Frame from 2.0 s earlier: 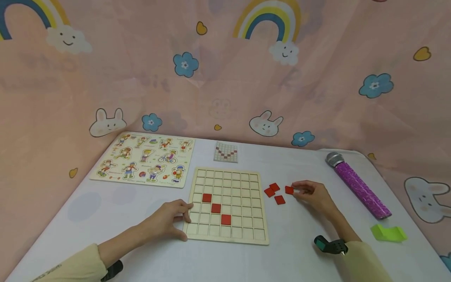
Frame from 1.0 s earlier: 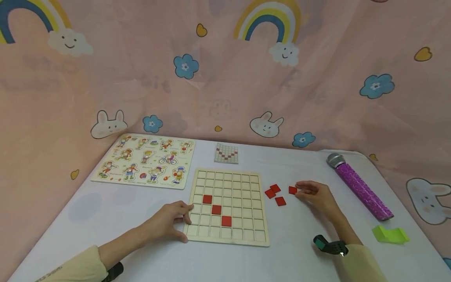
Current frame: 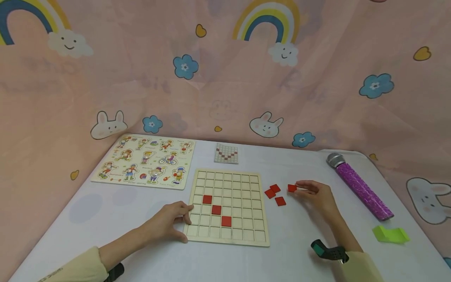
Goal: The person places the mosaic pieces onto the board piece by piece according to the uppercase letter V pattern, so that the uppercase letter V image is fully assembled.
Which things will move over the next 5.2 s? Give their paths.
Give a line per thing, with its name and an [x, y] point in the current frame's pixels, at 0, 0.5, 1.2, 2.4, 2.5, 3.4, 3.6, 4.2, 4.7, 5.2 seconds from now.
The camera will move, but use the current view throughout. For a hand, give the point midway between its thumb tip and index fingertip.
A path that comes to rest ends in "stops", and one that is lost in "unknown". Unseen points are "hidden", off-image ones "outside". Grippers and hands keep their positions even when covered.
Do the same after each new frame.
red square mosaic tile: [292, 188] [285, 187] [263, 185] [226, 185] [224, 185] [205, 188] [203, 188] [200, 189] stops
right hand: [301, 185] [295, 184] [272, 183] [236, 183] [234, 183] [214, 186] [212, 186] stops

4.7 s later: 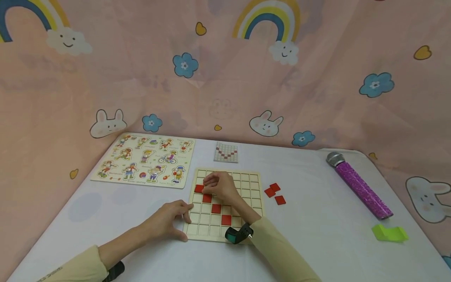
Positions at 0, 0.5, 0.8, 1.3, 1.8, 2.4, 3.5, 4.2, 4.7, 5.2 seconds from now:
red square mosaic tile: [280, 200] [280, 200] [280, 200] [280, 200] [280, 200] [280, 200] [284, 203] [278, 207] [270, 208] [260, 208]
right hand: [210, 186] [209, 186] [213, 185] [236, 186] [265, 185] [291, 193] [292, 200] [288, 204] [280, 205] [270, 205]

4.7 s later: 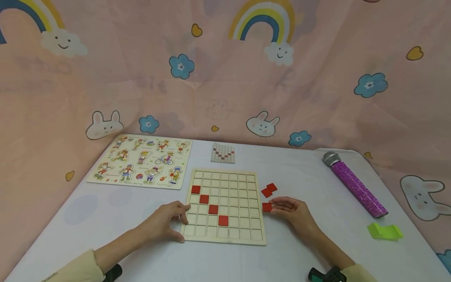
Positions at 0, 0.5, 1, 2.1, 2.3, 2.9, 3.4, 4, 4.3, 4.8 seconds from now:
red square mosaic tile: [267, 208] [257, 208] [247, 207] [237, 211] stops
right hand: [277, 204] [267, 205] [256, 205] [246, 209] [246, 209] [245, 209] [258, 199] [287, 179] [283, 181] [280, 183]

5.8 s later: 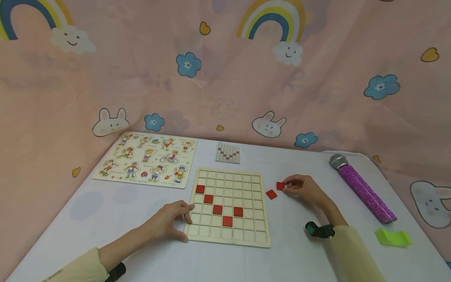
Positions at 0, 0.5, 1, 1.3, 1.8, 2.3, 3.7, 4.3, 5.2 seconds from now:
red square mosaic tile: [280, 186] [286, 183] [285, 189] [282, 194] [275, 199] [264, 201] [250, 203] stops
right hand: [289, 186] [294, 184] [294, 189] [291, 194] [284, 198] [273, 200] [259, 202] [260, 202] [266, 199]

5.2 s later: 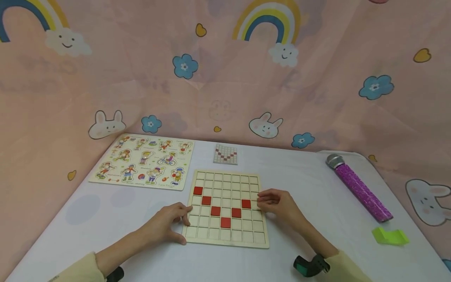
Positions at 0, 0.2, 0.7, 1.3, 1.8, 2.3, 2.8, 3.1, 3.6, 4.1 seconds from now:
red square mosaic tile: [268, 194] [268, 194] [268, 194] [269, 195] [271, 194] [275, 192] [271, 192] [266, 193] [259, 194] [256, 195]
right hand: [264, 200] [272, 196] [283, 192] [276, 193] [278, 191] [283, 190] [280, 190] [275, 189] [267, 192] [263, 194]

